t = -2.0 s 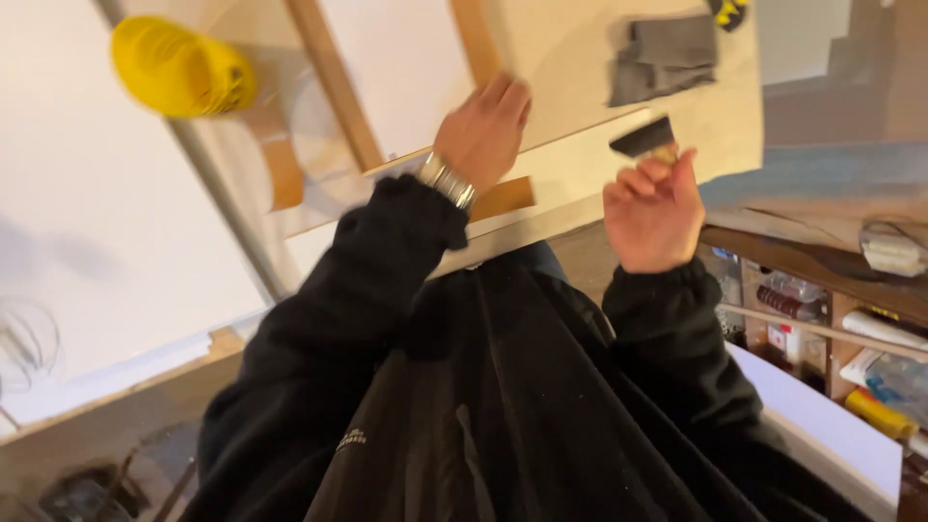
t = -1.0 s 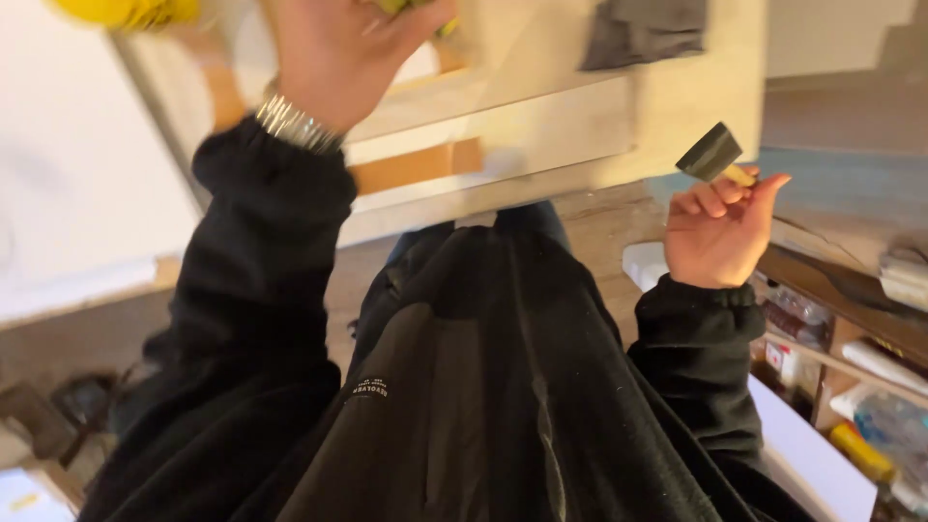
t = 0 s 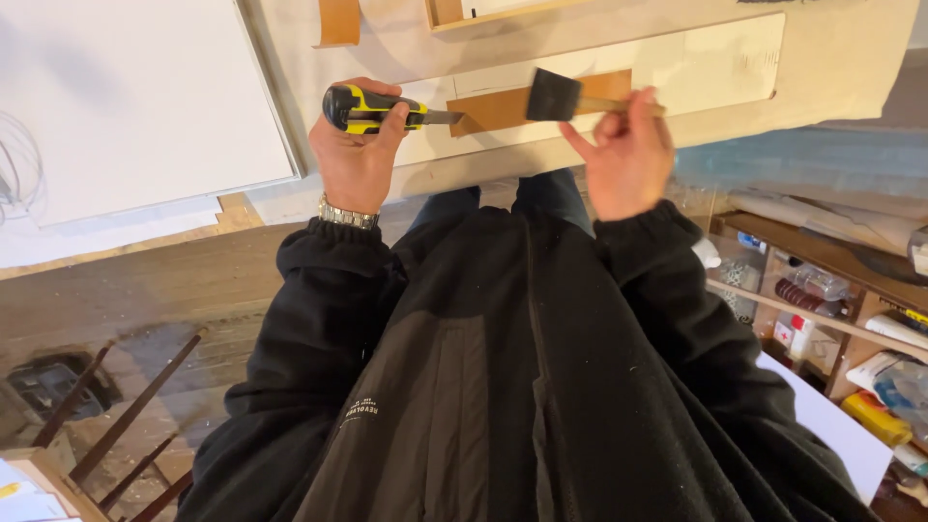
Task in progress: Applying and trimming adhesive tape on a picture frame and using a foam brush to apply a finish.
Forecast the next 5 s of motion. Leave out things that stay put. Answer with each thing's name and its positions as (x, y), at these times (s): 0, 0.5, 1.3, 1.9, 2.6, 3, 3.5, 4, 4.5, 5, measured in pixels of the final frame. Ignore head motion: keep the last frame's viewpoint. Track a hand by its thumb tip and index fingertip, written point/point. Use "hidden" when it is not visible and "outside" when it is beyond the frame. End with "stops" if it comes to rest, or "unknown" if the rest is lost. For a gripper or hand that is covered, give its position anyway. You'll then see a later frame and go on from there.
black foam brush with wooden handle: (587, 103) (514, 111) (653, 66) (591, 86) (546, 112) (698, 86) (686, 82) outside (608, 39) (531, 71)
yellow and black utility knife: (383, 113) (392, 111) (396, 107) (405, 109) (409, 107) (409, 108) (411, 109) (441, 125) (649, 135) (644, 125)
left hand: (403, 109)/(388, 91) (409, 110)/(394, 91) (418, 110)/(402, 91) (424, 112)/(408, 92) (428, 109)/(415, 91) (427, 113)/(413, 93) (432, 110)/(418, 90) (463, 116)/(444, 100) (657, 174)/(676, 131) (656, 156)/(665, 111)
right hand: (660, 91)/(634, 111) (535, 90)/(545, 94) (693, 78)/(691, 75) (621, 81)/(615, 76) (582, 84)/(591, 96) (730, 66)/(729, 78) (731, 61)/(732, 71) outside outside (499, 76)/(497, 53)

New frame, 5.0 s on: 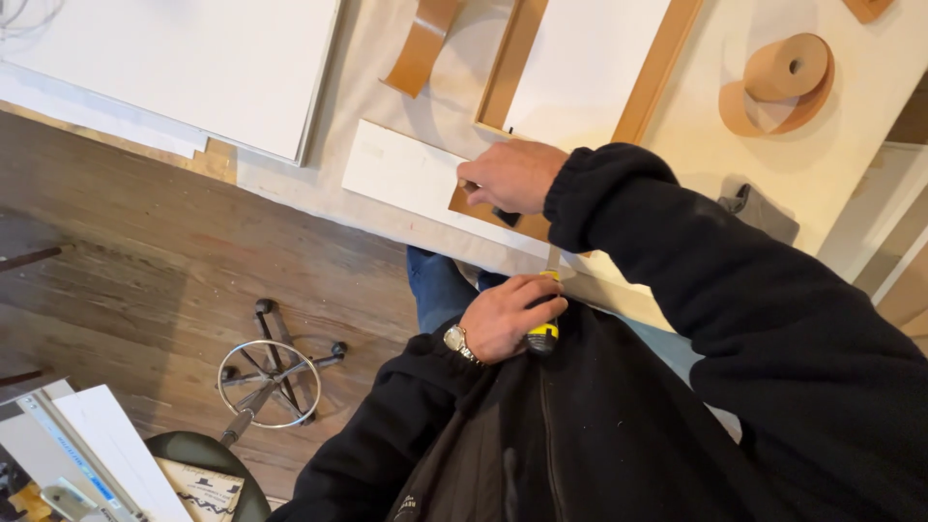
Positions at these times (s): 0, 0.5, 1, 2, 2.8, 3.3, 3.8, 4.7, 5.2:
black foam brush with wooden handle: (496, 209) (485, 216) (416, 191) (529, 17) outside stops
yellow and black utility knife: (547, 302) (542, 298) (541, 295) (416, 237) (417, 220) (412, 216) (412, 216) hidden hidden
strip of brown paper tape: (516, 220) (516, 220) (516, 220) (516, 220) (577, 216) (582, 218) (597, 227) (577, 181) (574, 182)
left hand: (544, 328)/(563, 301) (536, 326)/(557, 299) (540, 321)/(557, 295) (416, 272)/(430, 251) (391, 256)/(422, 241) (492, 270)/(510, 256) (509, 255)/(519, 250) (498, 149)/(487, 156) (500, 147)/(484, 153)
right hand: (470, 205)/(477, 189) (457, 202)/(465, 195) (407, 198)/(417, 186) (545, 55)/(555, 35) (649, 175)/(655, 171) (653, 200)/(643, 193) (648, 197)/(650, 194) (635, 204)/(633, 208) (635, 205)/(635, 211)

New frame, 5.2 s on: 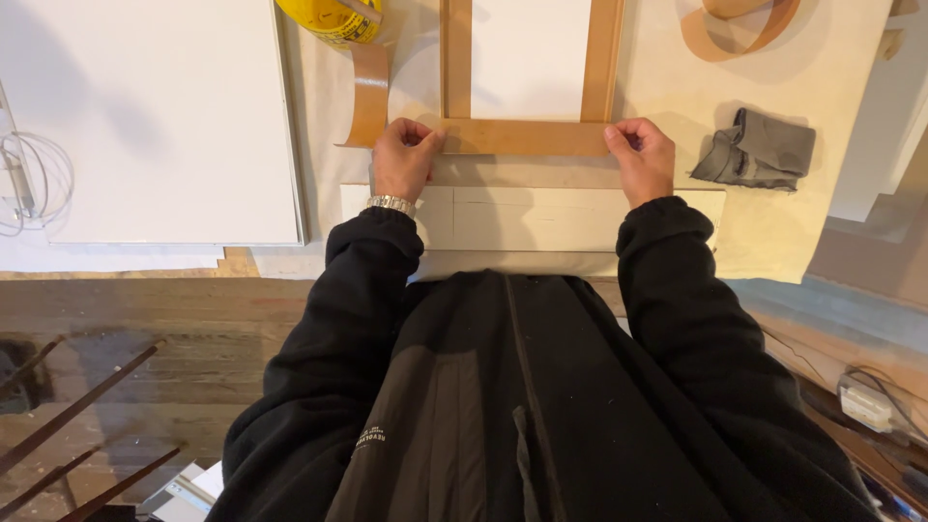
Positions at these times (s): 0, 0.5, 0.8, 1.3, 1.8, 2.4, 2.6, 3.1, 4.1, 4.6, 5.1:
strip of brown paper tape: (523, 138) (526, 135) (526, 136) (526, 135) (525, 135) (526, 132) (526, 132) (524, 131) (524, 129) (497, 130) (469, 128)
right hand: (609, 128)/(612, 133) (609, 124)/(613, 129) (609, 125)/(612, 129) (609, 125)/(612, 130) (609, 128)/(614, 128) (610, 125)/(614, 127) (609, 126)/(614, 128) (609, 131)/(620, 124) (608, 132)/(618, 126) (483, 96)/(505, 83) (433, 105)/(460, 79)

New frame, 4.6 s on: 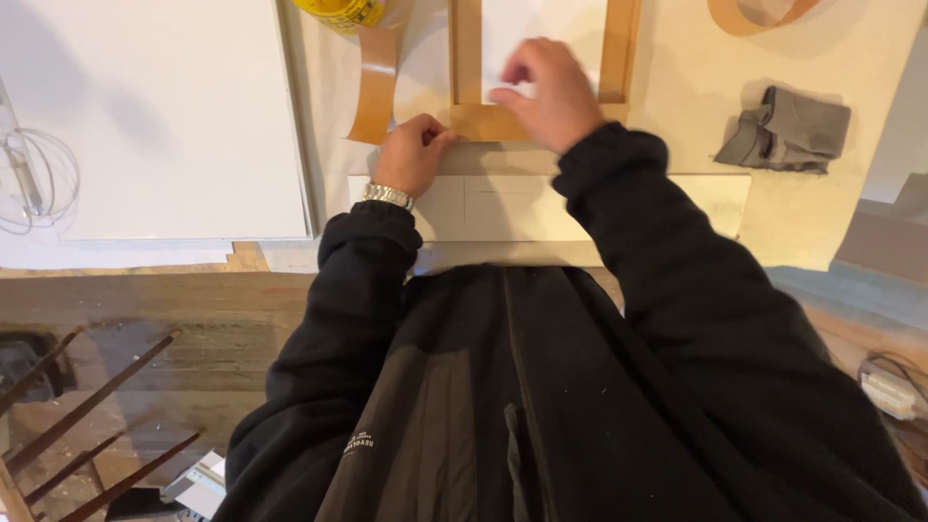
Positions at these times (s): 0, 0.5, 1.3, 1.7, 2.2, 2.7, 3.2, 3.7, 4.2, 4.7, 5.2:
strip of brown paper tape: (510, 123) (469, 116) (553, 108) (580, 111) (592, 109) (588, 106) (590, 107) (588, 108) stops
right hand: (496, 91)/(518, 77) (443, 101)/(471, 73) (498, 200)/(509, 139) (663, 186)/(704, 152) (617, 108)/(646, 101) (617, 147)/(651, 128) (633, 112)/(655, 111) (661, 98)/(670, 86) (664, 119)/(656, 107) (656, 139)/(647, 131) (648, 146)/(646, 138)

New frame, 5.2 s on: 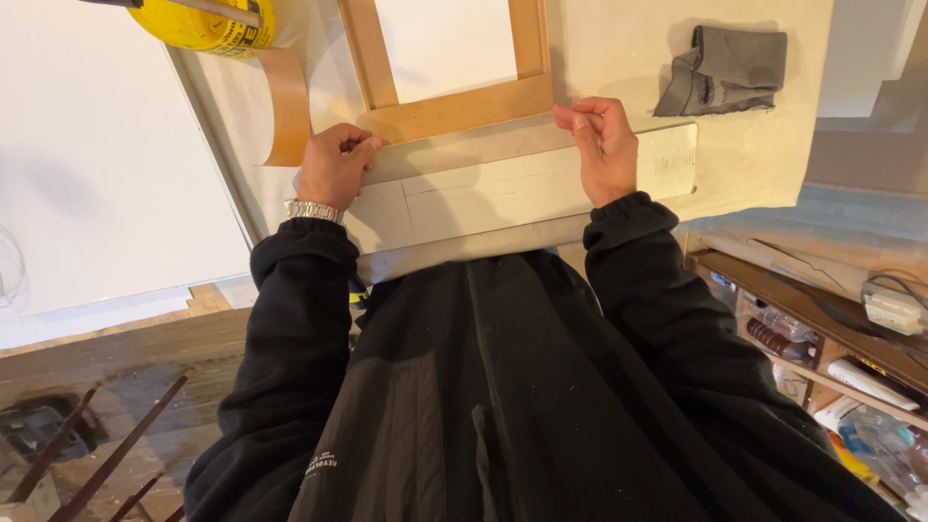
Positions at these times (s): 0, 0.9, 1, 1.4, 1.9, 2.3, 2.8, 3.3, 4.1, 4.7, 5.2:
yellow and black utility knife: (355, 294) (355, 294) (355, 294) (355, 294) (355, 294) (355, 294) (355, 294) (355, 294) (355, 294) (355, 294) (329, 281)
strip of brown paper tape: (461, 110) (517, 96) (511, 101) (460, 123) stops
gray cloth: (724, 71) (724, 71) (724, 71) (724, 71) (745, 58) (722, 58) (600, 128) (482, 142) (440, 158) (613, 75) (594, 114)
left hand: (377, 142)/(374, 147) (377, 148)/(377, 156) (375, 159)/(375, 166) (378, 168)/(367, 175) (391, 138)/(385, 143) (382, 147)/(375, 154) (338, 129)/(340, 142) (349, 110)/(351, 121) (353, 112)/(349, 122) (321, 170)/(311, 183) (344, 290)/(321, 282)
right hand: (582, 118)/(580, 108) (379, 126)/(404, 99) (366, 121)/(391, 92) (407, 161)/(436, 138) (666, 105)/(699, 77) (712, 88)/(726, 43) (605, 116)/(614, 90) (486, 145)/(500, 131) (464, 165)/(459, 146) (615, 117)/(660, 34) (524, 194)/(524, 173)

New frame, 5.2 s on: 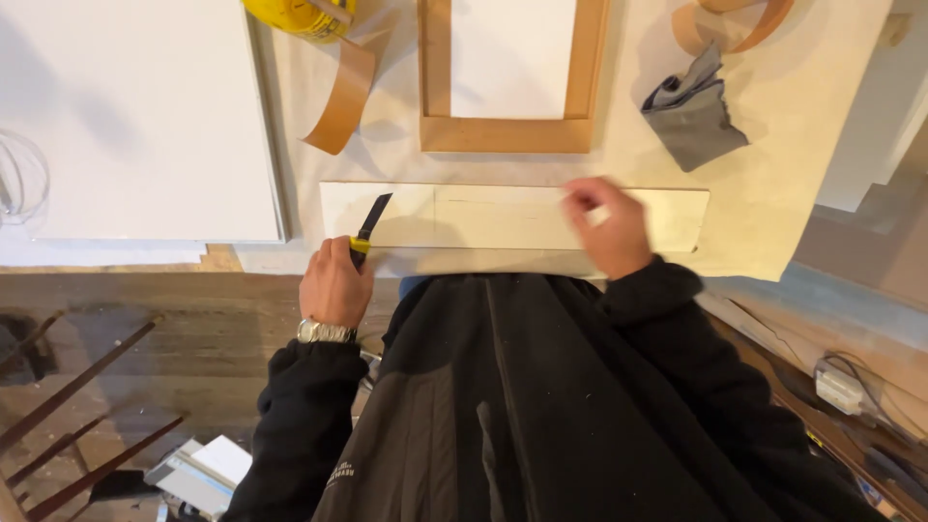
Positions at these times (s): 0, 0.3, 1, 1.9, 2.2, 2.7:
yellow and black utility knife: (360, 248) (496, 211) (457, 209) (404, 160) stops
left hand: (369, 260)/(349, 248) (461, 237)/(455, 218) (362, 133)/(364, 132) (371, 115)/(370, 119) stops
right hand: (565, 205)/(569, 186) (485, 275)/(469, 233) (428, 241)/(428, 240) (368, 199)/(382, 148) stops

